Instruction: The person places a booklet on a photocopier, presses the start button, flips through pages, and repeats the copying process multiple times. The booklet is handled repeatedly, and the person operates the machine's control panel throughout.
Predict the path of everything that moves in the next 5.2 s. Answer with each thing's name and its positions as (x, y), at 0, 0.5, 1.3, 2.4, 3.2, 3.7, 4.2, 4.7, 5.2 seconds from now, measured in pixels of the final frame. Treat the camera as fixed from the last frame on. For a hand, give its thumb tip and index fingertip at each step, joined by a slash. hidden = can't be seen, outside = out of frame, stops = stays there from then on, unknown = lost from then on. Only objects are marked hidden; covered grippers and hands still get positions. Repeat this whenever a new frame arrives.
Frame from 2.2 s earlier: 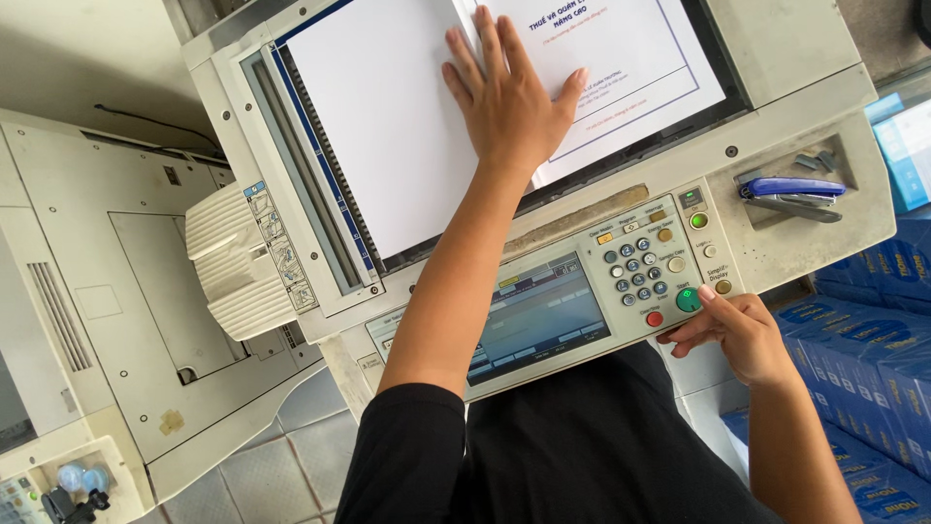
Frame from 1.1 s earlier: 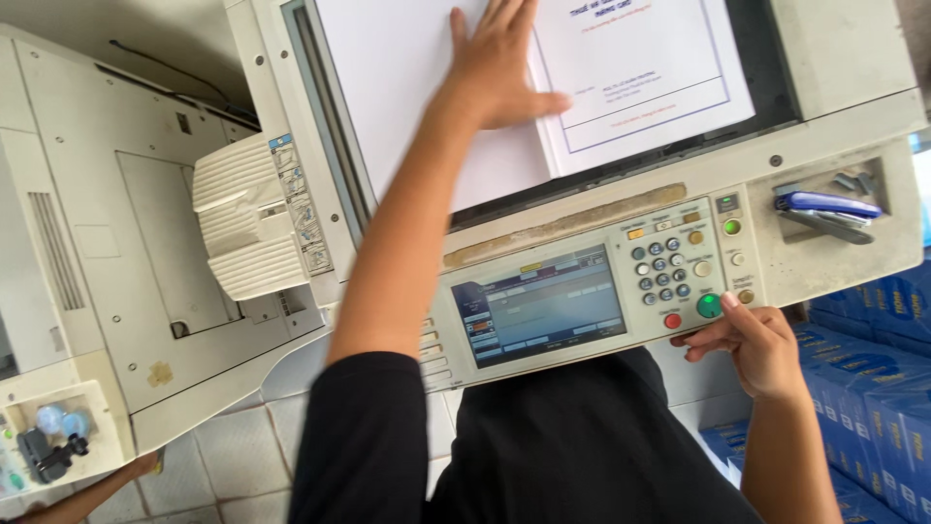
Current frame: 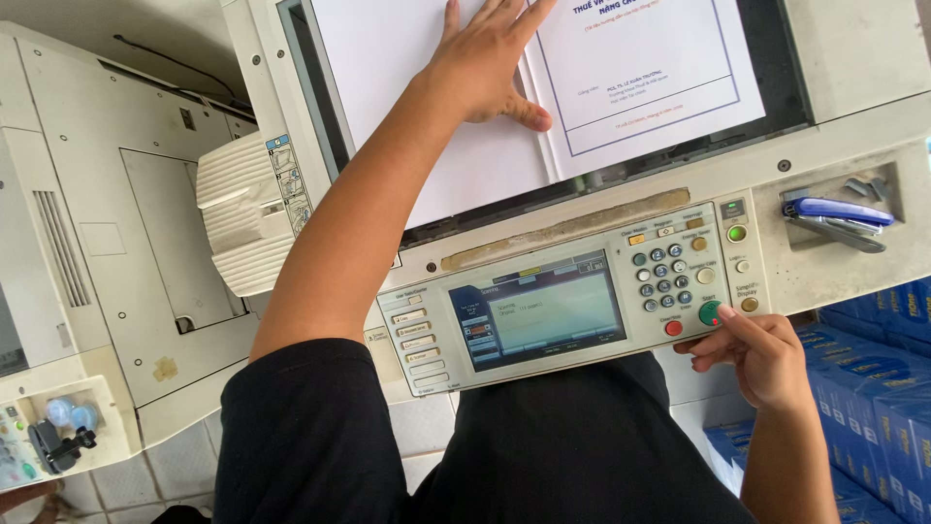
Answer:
white booklet: (531, 80) (522, 84) (479, 135) (460, 163) (515, 133) (508, 150) (505, 152) (471, 143) (425, 135)
left hand: (545, 135)/outside (548, 144)/(544, 34) (508, 214)/(489, 180) (191, 166)/(134, 142) (220, 147)/(209, 147) (490, 255)/(445, 206) (821, 201)/(780, 114) (256, 231)/(160, 103) (154, 171)/(154, 117)
right hand: (727, 306)/(702, 343) (727, 318)/(706, 349) (536, 199)/(508, 168) outside outside outside (567, 57)/outside (750, 69)/outside (737, 32)/outside

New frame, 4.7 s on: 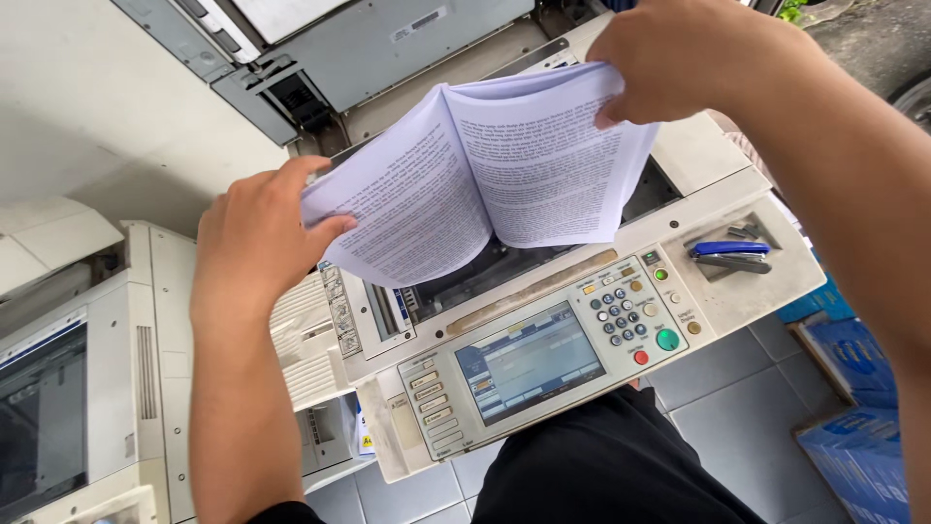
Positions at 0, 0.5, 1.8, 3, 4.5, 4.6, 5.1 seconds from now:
white booklet: (473, 172) (449, 175) (389, 275) (395, 221) (399, 214) stops
left hand: (357, 226)/(323, 161) (306, 202)/(309, 179) (426, 271)/(385, 237) (435, 218)/(387, 192) (436, 204)/(377, 179) stops
right hand: (606, 125)/(609, 81) (593, 110)/(582, 80) (507, 257)/(513, 229) (501, 214)/(501, 191) (674, 330)/(670, 379) (674, 333)/(661, 379) (671, 323)/(663, 371)

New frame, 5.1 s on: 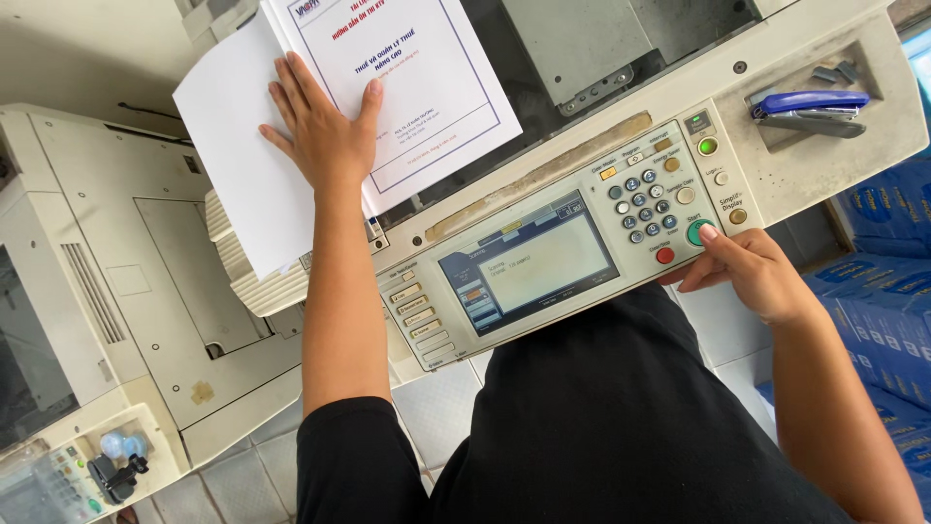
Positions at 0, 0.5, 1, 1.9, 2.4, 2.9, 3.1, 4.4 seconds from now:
white booklet: (335, 109) (414, 84) (497, 23) (485, 31) (489, 34) (490, 43) (491, 46) (488, 30)
left hand: (380, 87)/(288, 56) (471, 53)/(372, 17) outside (538, 2)/outside (519, 78)/outside (512, 82)/outside (509, 84)/outside (531, 161)/(494, 73)
right hand: (706, 226)/(688, 282) (708, 225)/(686, 282) (716, 229)/(691, 285) (719, 228)/(696, 287) (724, 223)/(698, 282) (714, 227)/(695, 279) (703, 236)/(695, 285) (689, 202)/(678, 215)

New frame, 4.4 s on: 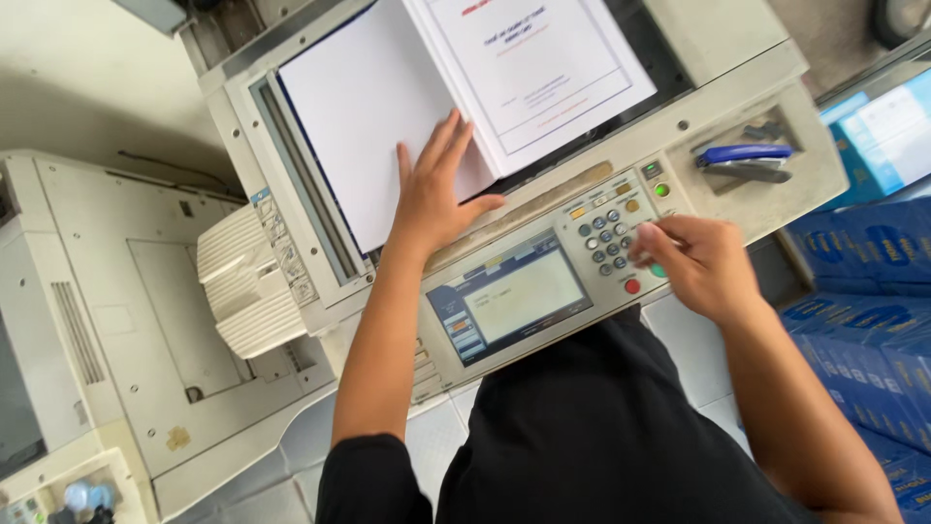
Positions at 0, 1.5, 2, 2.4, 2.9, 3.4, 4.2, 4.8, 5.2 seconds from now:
white booklet: (458, 87) (379, 162) (372, 150) (377, 144) (383, 145) (420, 139) (404, 121) (262, 223) (316, 253)
left hand: (500, 196)/(465, 122) (168, 221)/(84, 194) (160, 223)/(132, 209) (148, 211)/(137, 211) (232, 233)/(200, 228) (585, 96)/(562, 52) (256, 155)/(224, 117) (193, 332)/(200, 285) (318, 359)/(282, 313)
right hand: (637, 228)/(631, 242) (401, 19)/outside (408, 19)/outside (409, 23)/outside (418, 21)/outside (389, 36)/outside (634, 24)/outside (419, 197)/(379, 199) (480, 264)/(456, 218)

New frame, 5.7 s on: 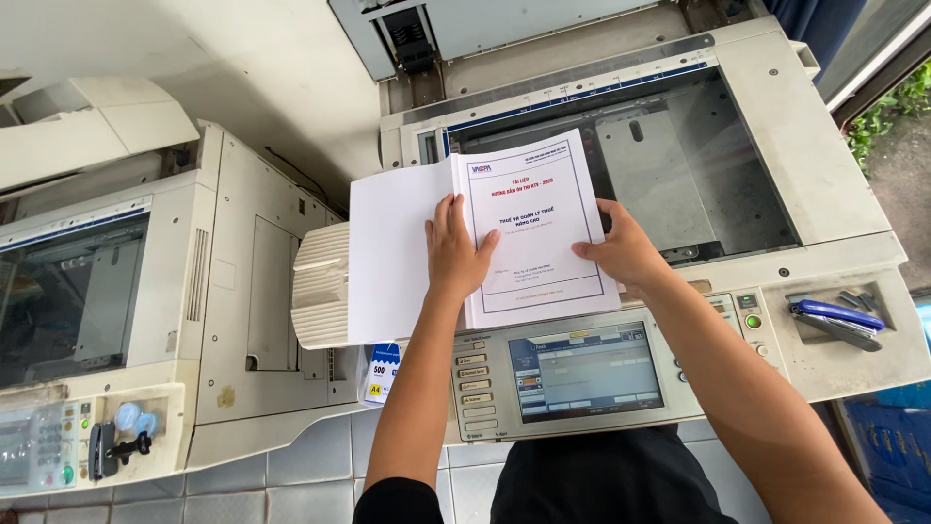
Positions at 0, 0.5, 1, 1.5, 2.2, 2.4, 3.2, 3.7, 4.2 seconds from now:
white booklet: (468, 240) (474, 219) (475, 205) (474, 197) (481, 190) (483, 183) (481, 190) (486, 187) (572, 185)
left hand: (494, 234)/(456, 197) (497, 206)/(459, 173) (497, 190)/(459, 158) (498, 186)/(459, 153) (521, 186)/(466, 146) (524, 182)/(470, 142) (522, 180)/(471, 142) (524, 184)/(483, 145) (621, 179)/(569, 136)
right hand: (574, 246)/(595, 207) (575, 230)/(605, 192) (576, 213)/(605, 184) (577, 207)/(605, 181) (704, 227)/(699, 254) (762, 338)/(768, 393) (767, 376)/(743, 422) (775, 368)/(766, 410) (773, 372)/(762, 413)

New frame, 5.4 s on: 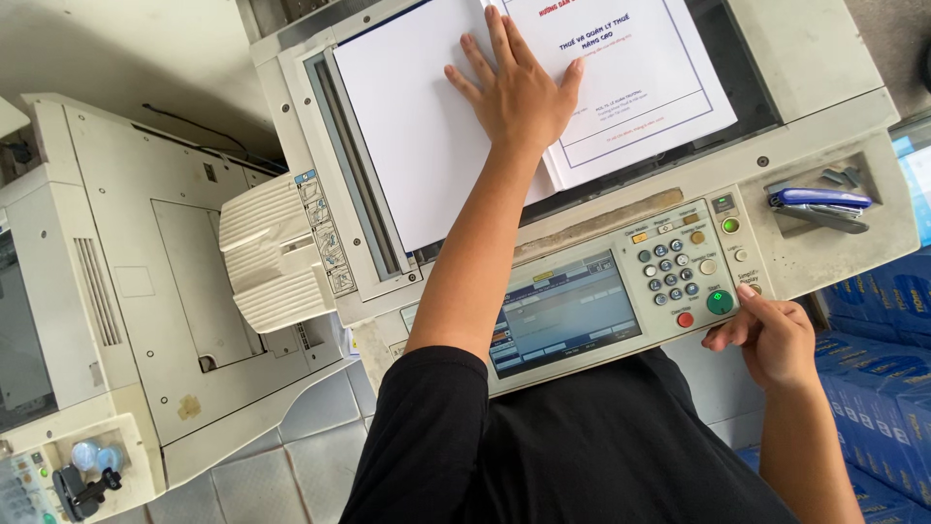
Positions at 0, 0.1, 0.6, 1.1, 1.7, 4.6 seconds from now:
white booklet: (521, 99) (523, 100) (520, 95) (523, 113) (510, 121) (458, 168)
left hand: (577, 68)/(502, 21) (578, 67)/(502, 20) (607, 69)/(495, 15) (608, 71)/(503, 22) (560, 212)/(538, 108) (670, 130)/(619, 92)
right hand: (750, 288)/(742, 332) (752, 288)/(744, 331) (722, 301)/(729, 337) (734, 300)/(738, 339) (752, 305)/(752, 338) unknown

